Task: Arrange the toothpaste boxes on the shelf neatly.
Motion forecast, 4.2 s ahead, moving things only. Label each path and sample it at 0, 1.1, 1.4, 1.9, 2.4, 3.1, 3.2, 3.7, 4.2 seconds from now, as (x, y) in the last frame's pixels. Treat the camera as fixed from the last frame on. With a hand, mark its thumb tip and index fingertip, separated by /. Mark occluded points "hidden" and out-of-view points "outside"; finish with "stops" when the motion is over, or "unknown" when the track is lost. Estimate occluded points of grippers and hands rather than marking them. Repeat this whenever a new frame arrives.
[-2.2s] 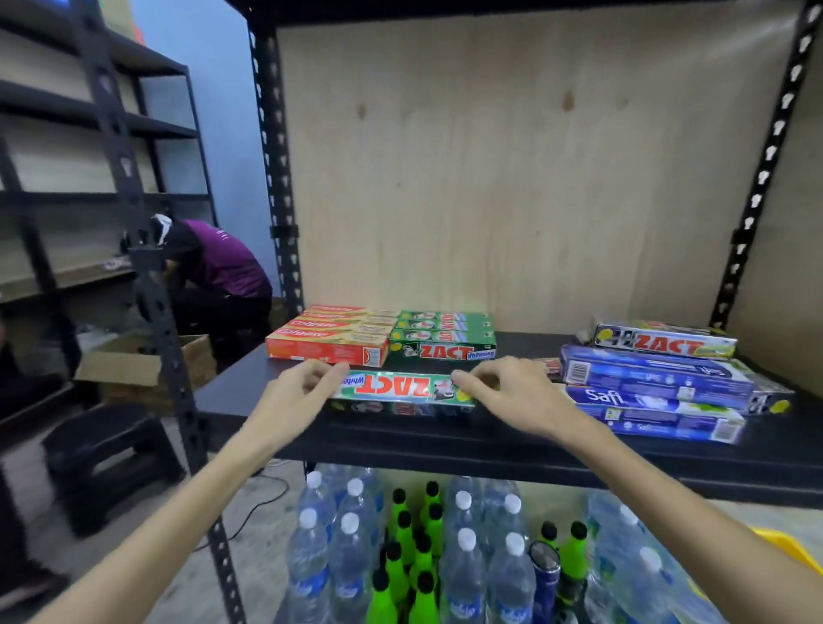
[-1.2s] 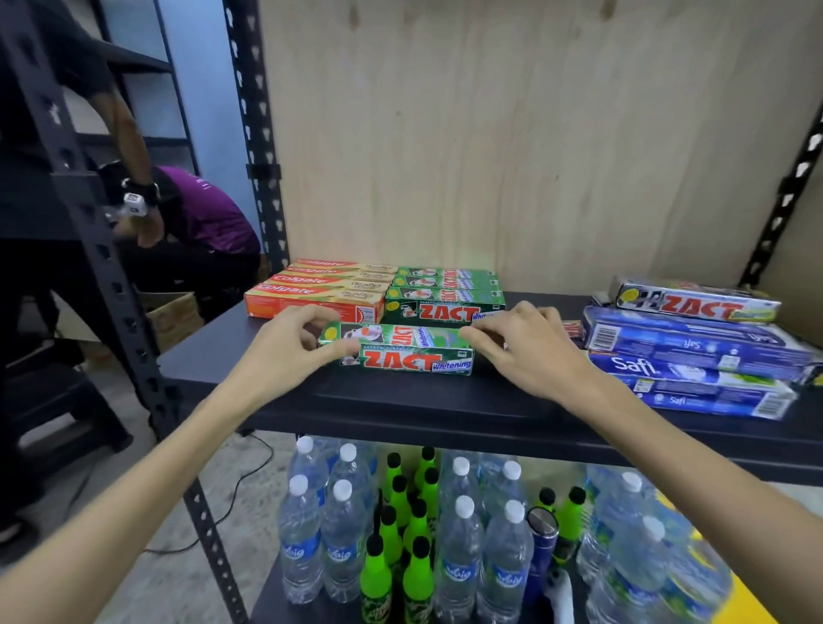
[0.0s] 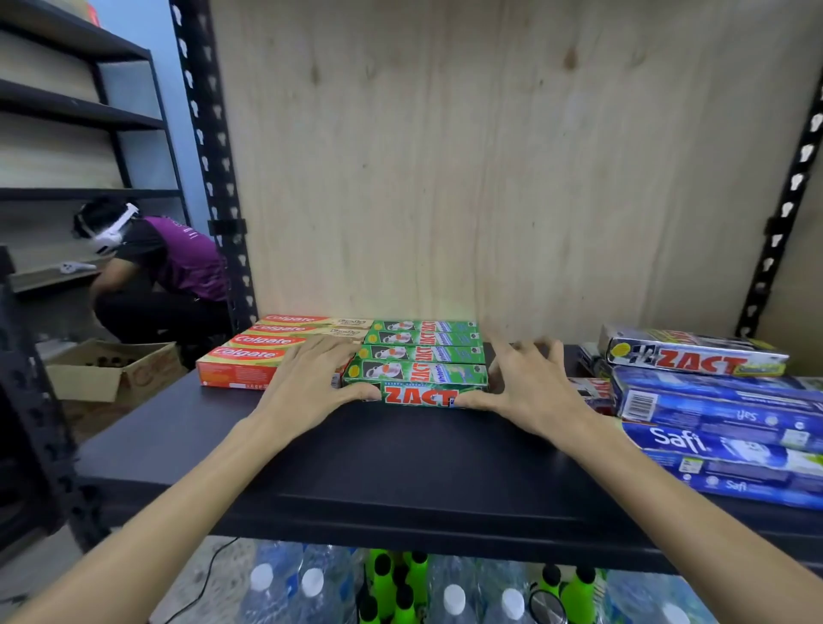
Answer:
silver Zact Smokers toothpaste box: (694, 354) (694, 354) (694, 354) (694, 354) (650, 336) (548, 326) (552, 328) (563, 343) (563, 335)
left hand: (382, 387)/(360, 342) (388, 389)/(370, 328) (464, 383)/(438, 317) (601, 329)/(575, 299) (596, 331)/(590, 304) (507, 323)/(504, 299) (512, 325)/(507, 302) (526, 338)/(521, 318) (516, 334)/(511, 320)
right hand: (451, 394)/(481, 324) (449, 384)/(485, 349) (502, 369)/(539, 328) (700, 330)/(714, 302) (700, 346)/(699, 326) (588, 336)/(590, 317) (592, 337)/(593, 318) (609, 348)/(611, 333) (599, 332)/(607, 319)

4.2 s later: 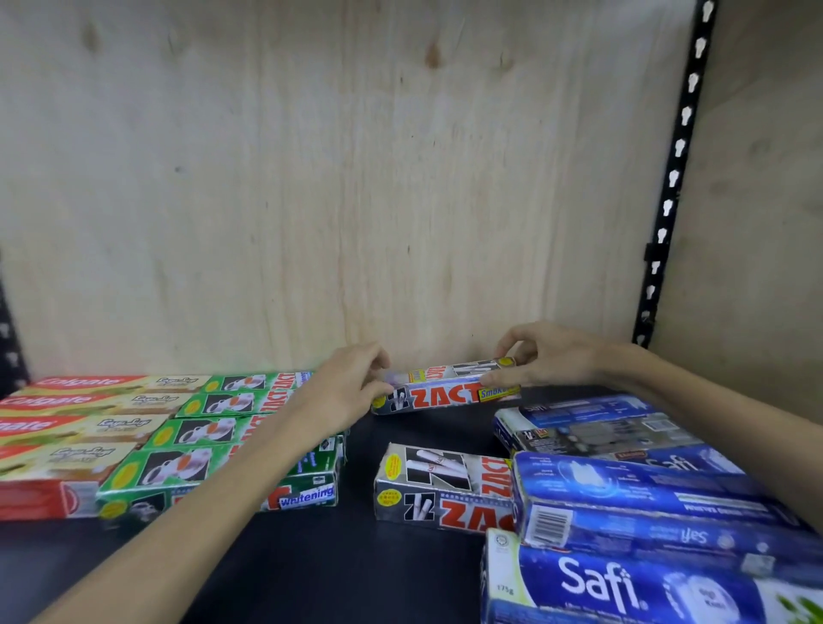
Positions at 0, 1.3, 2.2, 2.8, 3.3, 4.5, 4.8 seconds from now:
silver Zact Smokers toothpaste box: (444, 387) (360, 428) (424, 384) (423, 388) (466, 394) stops
silver Zact Smokers toothpaste box: (460, 489) (460, 489) (460, 489) (460, 489) (460, 489) (439, 420) (444, 411)
left hand: (393, 386)/(388, 368) (378, 427)/(325, 374) (382, 397)/(368, 375) (374, 395)/(366, 371) (431, 526)/(440, 448) (388, 415)/(384, 371) (407, 424)/(392, 381)
right hand: (484, 382)/(495, 362) (423, 422)/(422, 372) (461, 394)/(501, 392) (461, 390)/(494, 378) (487, 428)/(479, 419) (496, 430)/(499, 418) (483, 418)/(493, 363)

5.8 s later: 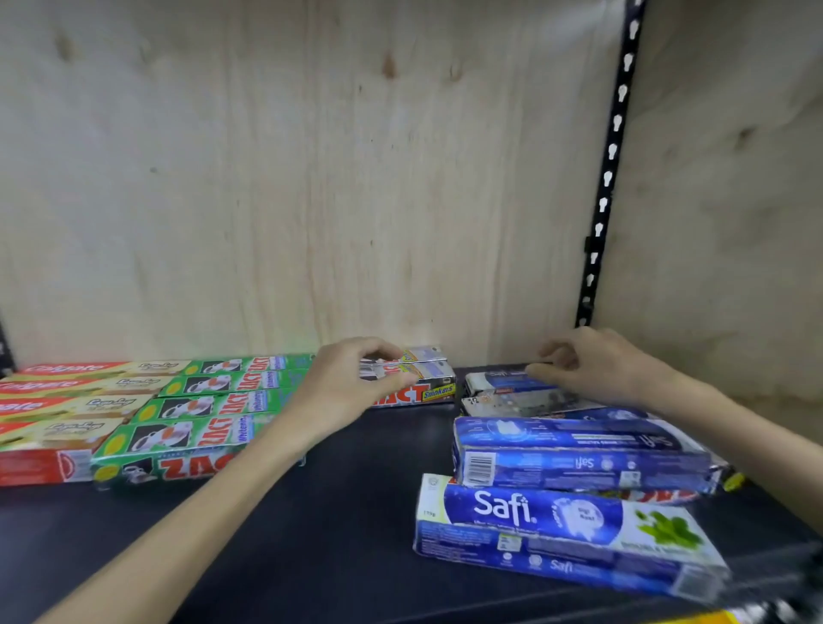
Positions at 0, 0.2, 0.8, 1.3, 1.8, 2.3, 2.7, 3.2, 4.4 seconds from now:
silver Zact Smokers toothpaste box: (527, 404) (530, 404) (393, 427) (393, 414) (396, 407) (400, 413) (395, 378) (200, 553) (176, 560)
left hand: (412, 380)/(402, 364) (416, 383)/(409, 369) (373, 439)/(378, 396) (374, 381)/(370, 389) (368, 383)/(368, 390) (373, 437)/(362, 393) (352, 380)/(347, 347) (81, 578)/(107, 517) outside/(37, 561)
right hand: (525, 369)/(541, 361) (546, 377)/(571, 390) (452, 386)/(449, 379) (455, 414)/(440, 392) (451, 385)/(443, 384) (456, 411)/(446, 377) (453, 391)/(448, 349) (259, 588)/(291, 486) (234, 574)/(271, 442)

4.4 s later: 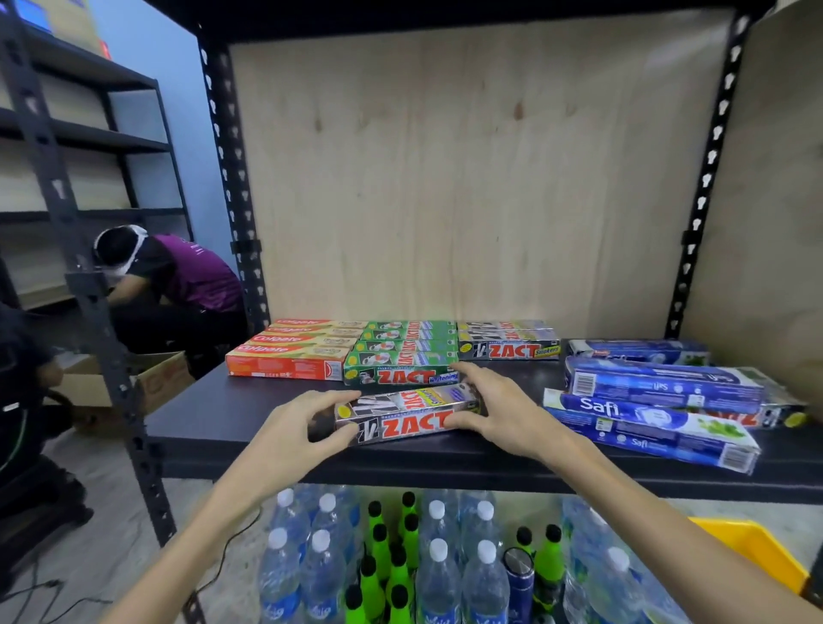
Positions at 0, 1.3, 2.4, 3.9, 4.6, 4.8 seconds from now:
silver Zact Smokers toothpaste box: (406, 413) (513, 356) hidden (533, 338) stops
silver Zact Smokers toothpaste box: (752, 409) (752, 409) hidden (694, 404) (594, 386) (543, 378)
blue Safi toothpaste box: (662, 385) (662, 385) (622, 369) (358, 408) stops
left hand: (355, 428)/(363, 392) (475, 355)/(477, 333) (561, 371)/(550, 334) (647, 377)/(632, 363) (564, 368)/(563, 372) (514, 356)/(491, 374)
right hand: (442, 419)/(451, 360) (556, 359)/(552, 332) (676, 378)/(667, 348) (721, 396)/(713, 375) (623, 378)/(616, 371) (572, 363)/(571, 363)

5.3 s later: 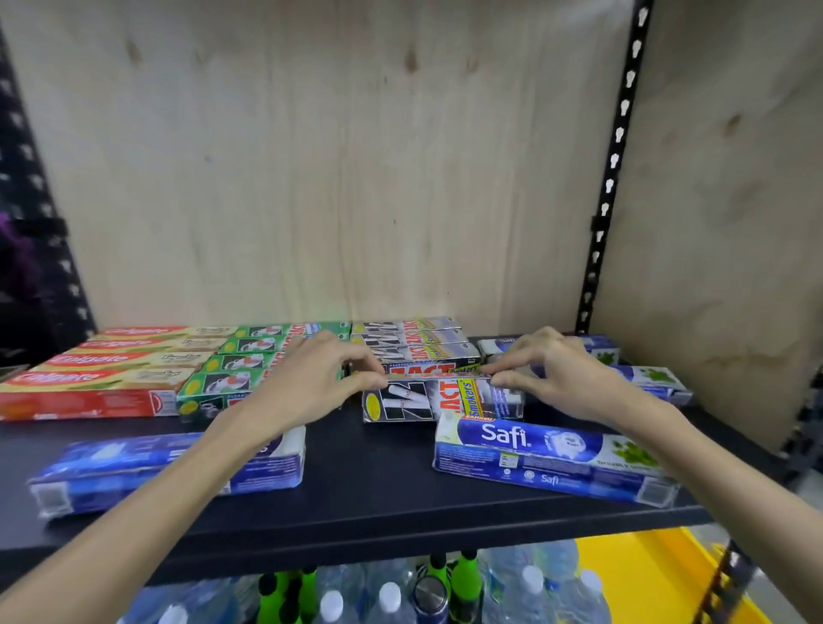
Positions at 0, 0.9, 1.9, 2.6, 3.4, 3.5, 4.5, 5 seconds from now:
silver Zact Smokers toothpaste box: (441, 398) (413, 382) (418, 382) (416, 381) (424, 380) stops
blue Safi toothpaste box: (566, 347) (566, 347) (566, 347) (566, 347) (534, 349) (535, 349) (528, 335) (522, 334)
left hand: (388, 379)/(383, 377) (380, 406)/(371, 353) (372, 408)/(368, 353) (381, 401)/(366, 341) (509, 355)/(504, 336) (507, 349)/(502, 338) (495, 318)/(490, 313) (505, 317)/(487, 311)
right hand: (491, 379)/(479, 368) (462, 389)/(460, 339) (461, 391)/(462, 327) (460, 390)/(463, 334) (554, 352)/(545, 332) (553, 344)/(544, 331) (554, 351)/(549, 308) (550, 330)/(550, 305)

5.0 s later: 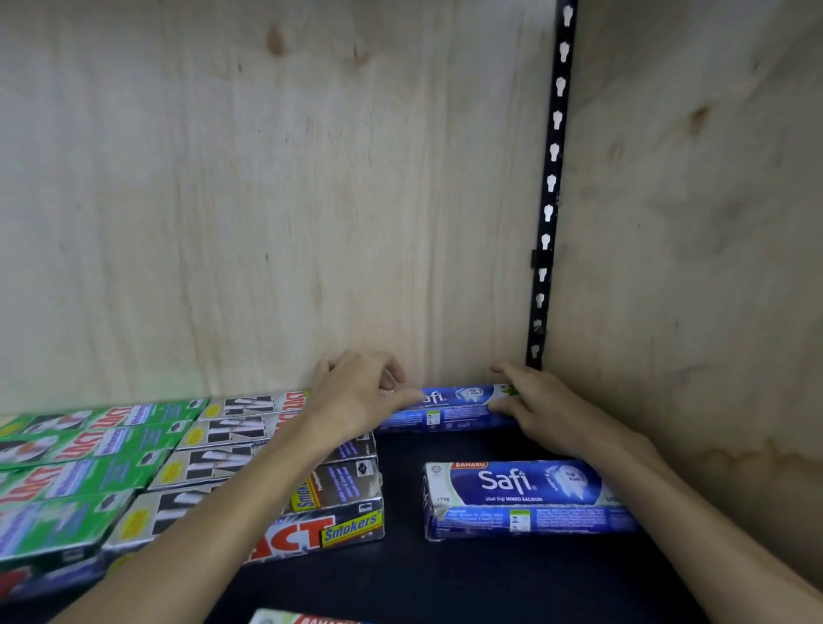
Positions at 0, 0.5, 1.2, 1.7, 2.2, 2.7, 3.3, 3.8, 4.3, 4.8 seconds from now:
blue Safi toothpaste box: (302, 618) (302, 618) (302, 618) (302, 618) (302, 618) (302, 618) (302, 618) outside (500, 582) (491, 467)
blue Safi toothpaste box: (540, 497) (540, 497) (540, 497) (529, 498) (477, 440) (454, 418) (465, 419) stops
left hand: (425, 385)/(402, 376) (409, 418)/(384, 373) (435, 406)/(420, 386) (472, 511)/(445, 458) (432, 451)/(405, 406) (408, 435)/(378, 380) (427, 442)/(392, 369) outside/(333, 620) outside/(376, 607) (446, 475)/(424, 459)
right hand: (488, 400)/(488, 364) (497, 416)/(492, 352) (506, 406)/(515, 388) (543, 442)/(543, 438) (506, 445)/(523, 372) (484, 438)/(513, 372) (511, 457)/(529, 394) outside outside/(625, 575) (569, 495)/(573, 439)

